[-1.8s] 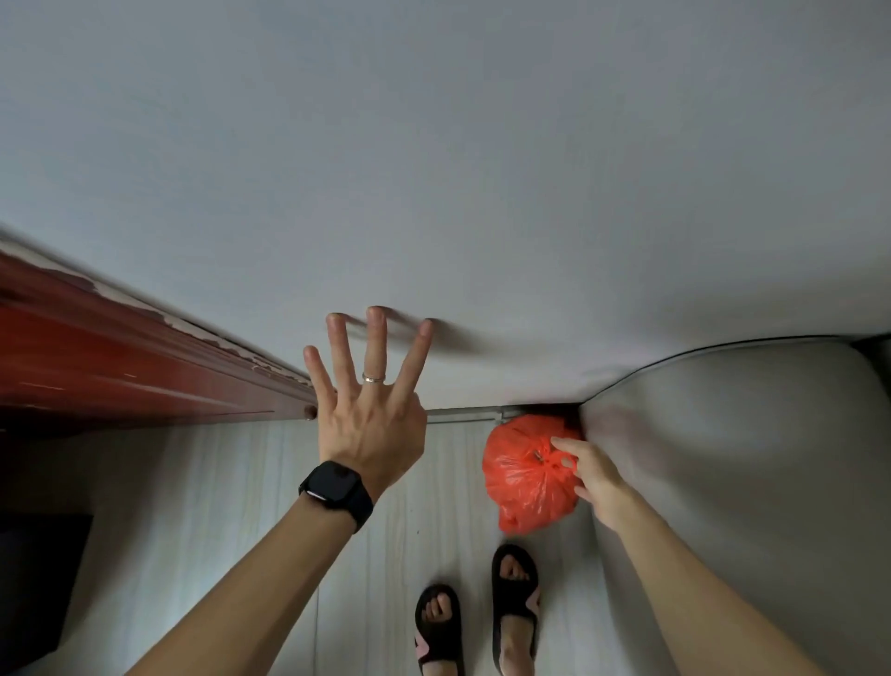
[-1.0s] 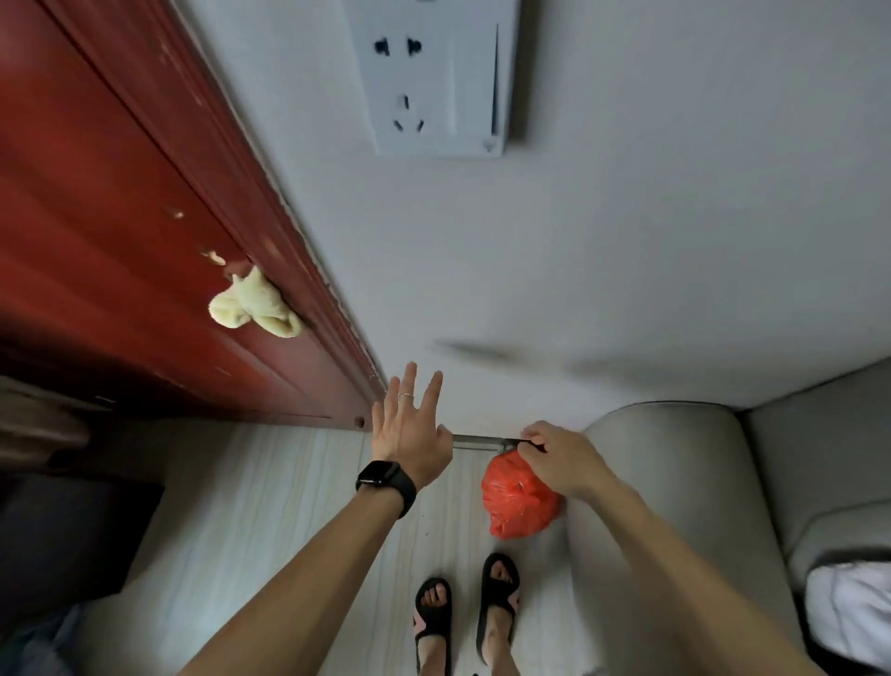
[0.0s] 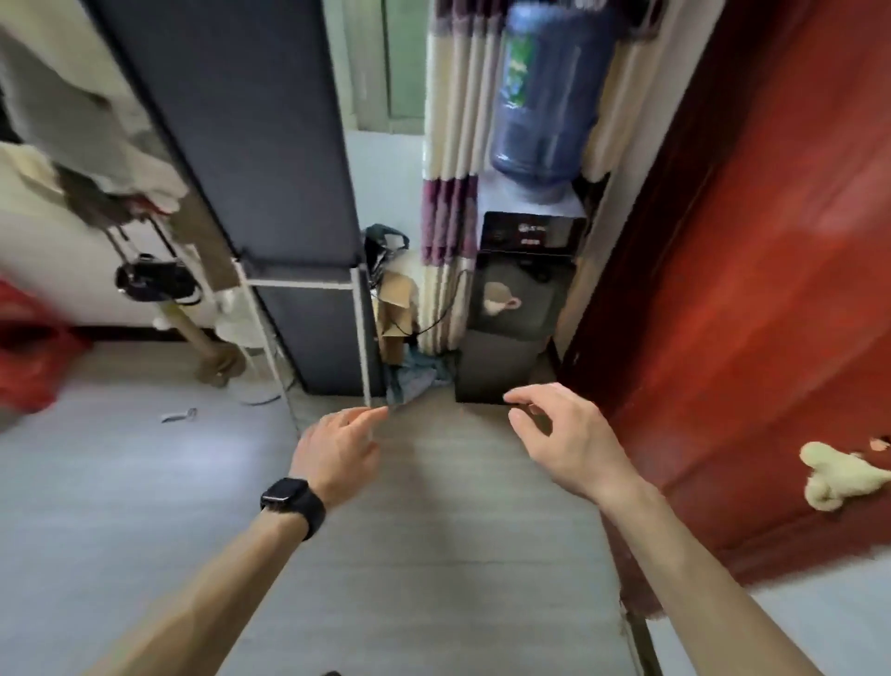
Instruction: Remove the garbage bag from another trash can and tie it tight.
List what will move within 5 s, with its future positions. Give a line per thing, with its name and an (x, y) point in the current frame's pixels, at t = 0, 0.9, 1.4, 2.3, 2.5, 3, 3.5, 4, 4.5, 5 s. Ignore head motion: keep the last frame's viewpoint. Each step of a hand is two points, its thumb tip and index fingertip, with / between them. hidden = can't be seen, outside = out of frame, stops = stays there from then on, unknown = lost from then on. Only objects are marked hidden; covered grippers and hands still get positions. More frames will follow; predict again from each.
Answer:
left hand: (375, 446)/(387, 409) outside unknown
right hand: (516, 417)/(506, 405) outside outside unknown

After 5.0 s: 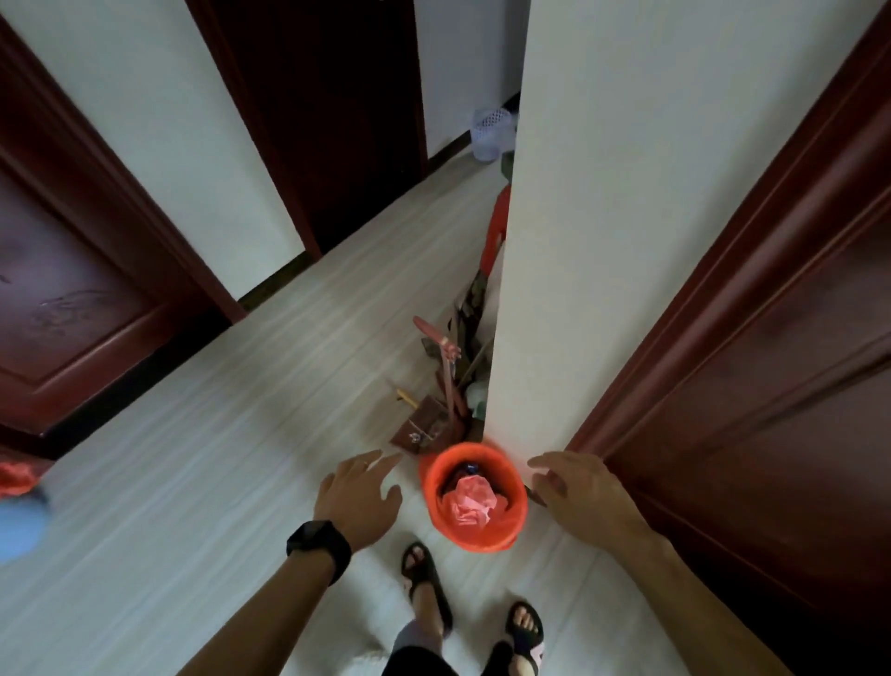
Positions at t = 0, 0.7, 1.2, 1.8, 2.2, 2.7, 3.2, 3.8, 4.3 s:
red plastic garbage bag: (473, 498) (473, 498) (473, 498) (474, 502) (463, 509) (462, 514) (457, 521) (462, 521) (462, 505)
left hand: (397, 482)/(400, 445) (411, 471)/(421, 452) (450, 476)/(456, 454) (449, 471)/(453, 447) (457, 525)/(466, 511) (455, 540)/(460, 534) (449, 534)/(445, 536) (449, 525)/(446, 522) (425, 487)/(425, 493)
right hand: (537, 477)/(532, 469) (497, 513)/(502, 504) (530, 521)/(525, 527) (514, 527)/(511, 532) (517, 516)/(519, 512) (502, 553)/(501, 554) (513, 523)/(504, 529) (531, 525)/(518, 532) (453, 529)/(466, 532)

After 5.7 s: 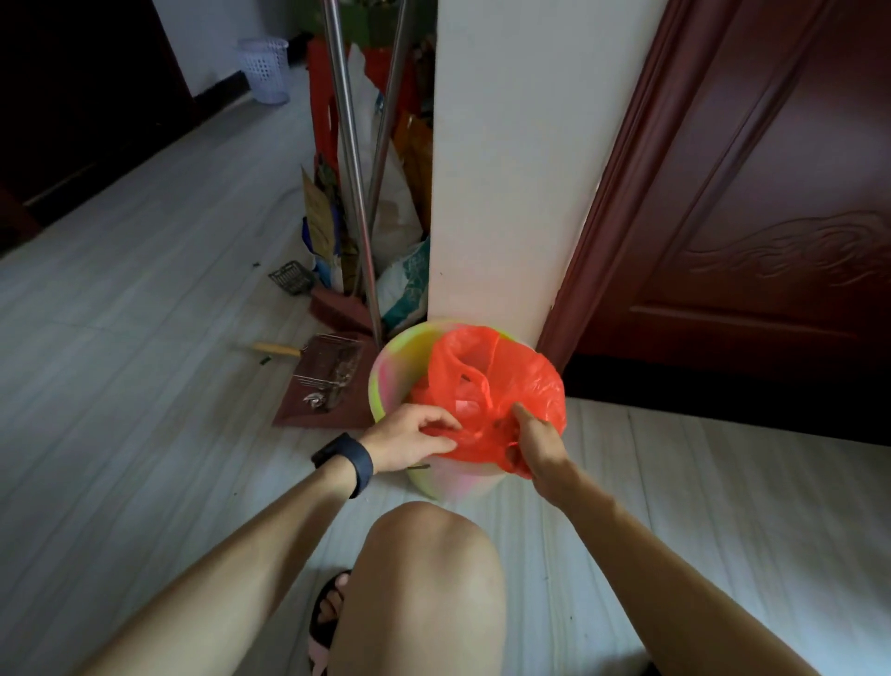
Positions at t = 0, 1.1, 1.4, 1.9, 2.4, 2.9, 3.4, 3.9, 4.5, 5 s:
red plastic garbage bag: (487, 397) (497, 342) (605, 303) (857, 470) (814, 522) (761, 491) (736, 483) (705, 480) (680, 505) (681, 510)
left hand: (456, 444)/(461, 432) (402, 371)/(374, 331) (512, 246)/(496, 203) (831, 350)/(833, 294) (817, 423)/(831, 407) (878, 498)/(837, 445) (813, 442)/(806, 456) (733, 432)/(732, 383) (670, 416)/(681, 447) (657, 435)/(670, 448)
right hand: (514, 399)/(498, 431) (620, 78)/(599, 116) outside outside (863, 353)/(851, 381) (885, 365)/outside (775, 483)/(789, 438) (772, 468)/(753, 481) (721, 483)/(705, 479) (731, 498)/(744, 496)

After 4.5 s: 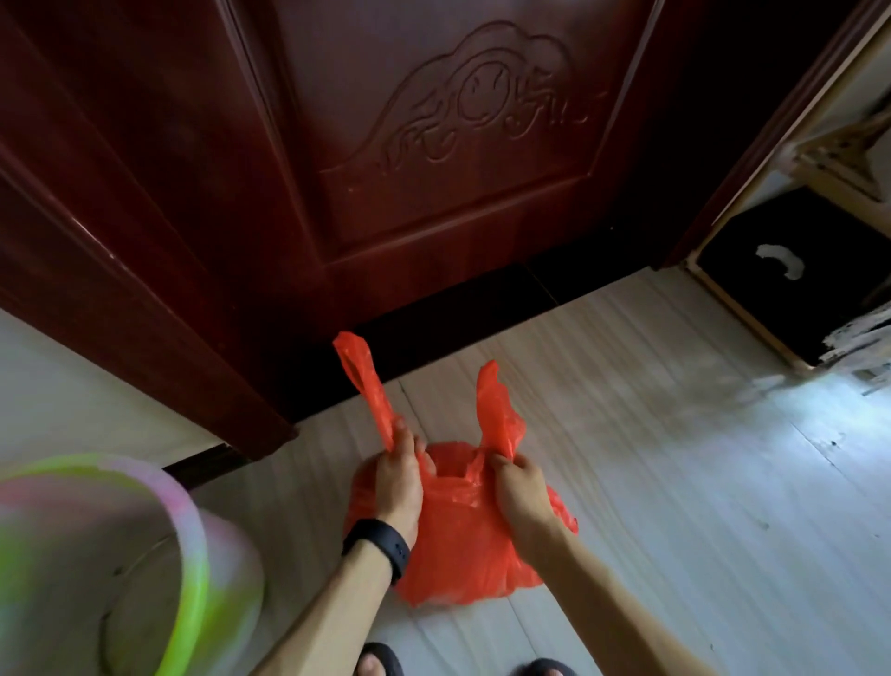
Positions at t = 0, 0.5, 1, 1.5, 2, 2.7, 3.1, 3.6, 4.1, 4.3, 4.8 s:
red plastic garbage bag: (457, 530) (465, 526) (466, 537) (456, 538) (455, 547) (470, 550) (459, 526) (466, 543) (471, 536) (471, 535) (475, 557)
left hand: (402, 416)/(430, 449) (409, 435)/(423, 452) (470, 441)/(467, 452) (480, 471)/(481, 466) (466, 448)/(449, 492) (449, 419)/(467, 418) (369, 475)/(369, 467) (364, 438)/(374, 438) (429, 497)/(409, 488) (431, 485)/(432, 475) (453, 476)/(447, 490)
right hand: (494, 458)/(477, 463) (513, 462)/(521, 460) (480, 453)/(462, 463) (499, 423)/(485, 455) (477, 493)/(478, 482) (496, 447)/(467, 473) (553, 484)/(550, 495) (588, 478)/(551, 484) (522, 519)/(535, 481) (516, 503)/(510, 483) (498, 490)/(489, 500)

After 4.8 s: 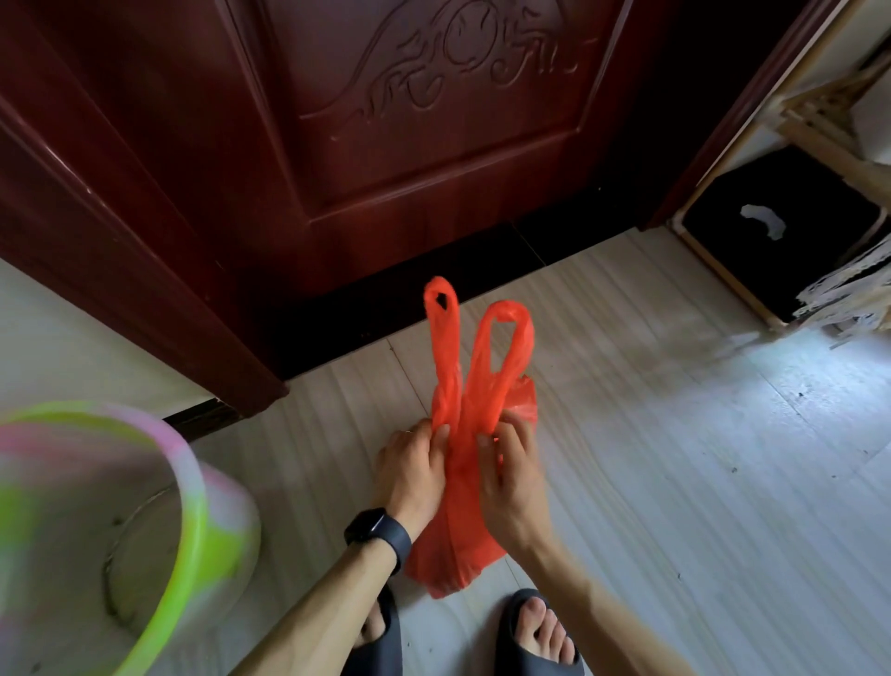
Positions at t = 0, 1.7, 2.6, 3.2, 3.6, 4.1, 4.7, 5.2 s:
red plastic garbage bag: (462, 495) (446, 508) (448, 505) (452, 500) (443, 481) (444, 456) (580, 228) hidden
left hand: (441, 423)/(435, 437) (464, 459)/(451, 466) (469, 442)/(477, 420) (452, 420)/(447, 420) (406, 454)/(408, 445) (478, 471)/(471, 421) (477, 395)/(503, 333) unknown
right hand: (484, 433)/(476, 442) (472, 470)/(477, 458) (483, 433)/(491, 430) (477, 429)/(488, 438) (516, 449)/(523, 461) (514, 346)/(507, 350) (591, 203)/(585, 181) unknown

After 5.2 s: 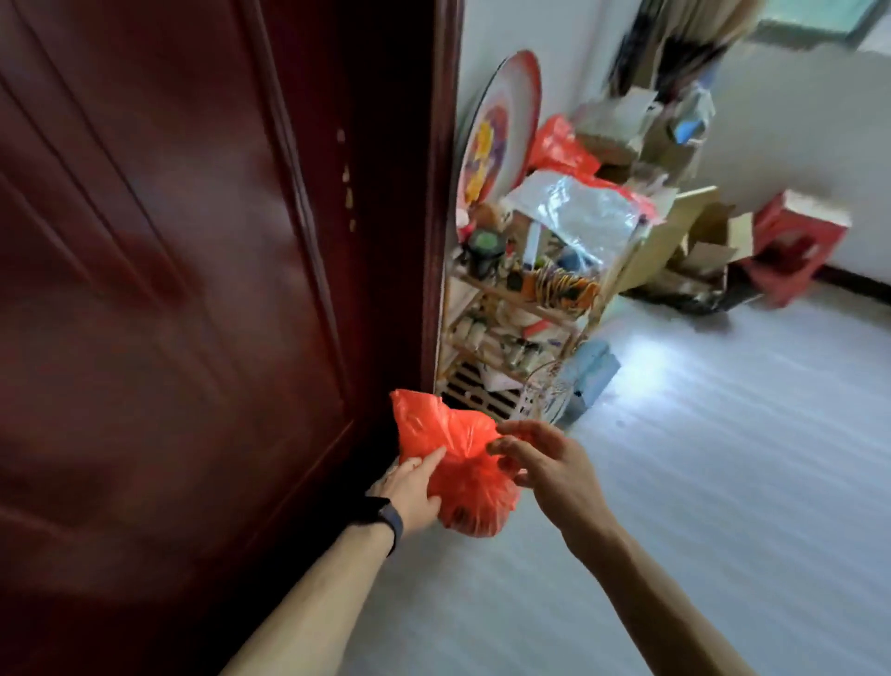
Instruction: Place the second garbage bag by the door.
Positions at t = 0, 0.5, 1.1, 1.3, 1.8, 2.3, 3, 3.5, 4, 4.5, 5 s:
red plastic garbage bag: (459, 463) outside outside outside outside outside outside outside outside outside outside
left hand: (439, 496)/(444, 442) (887, 369)/(869, 346) outside outside outside outside outside outside outside outside outside
right hand: (501, 446)/(494, 434) outside outside outside outside outside outside outside outside outside outside

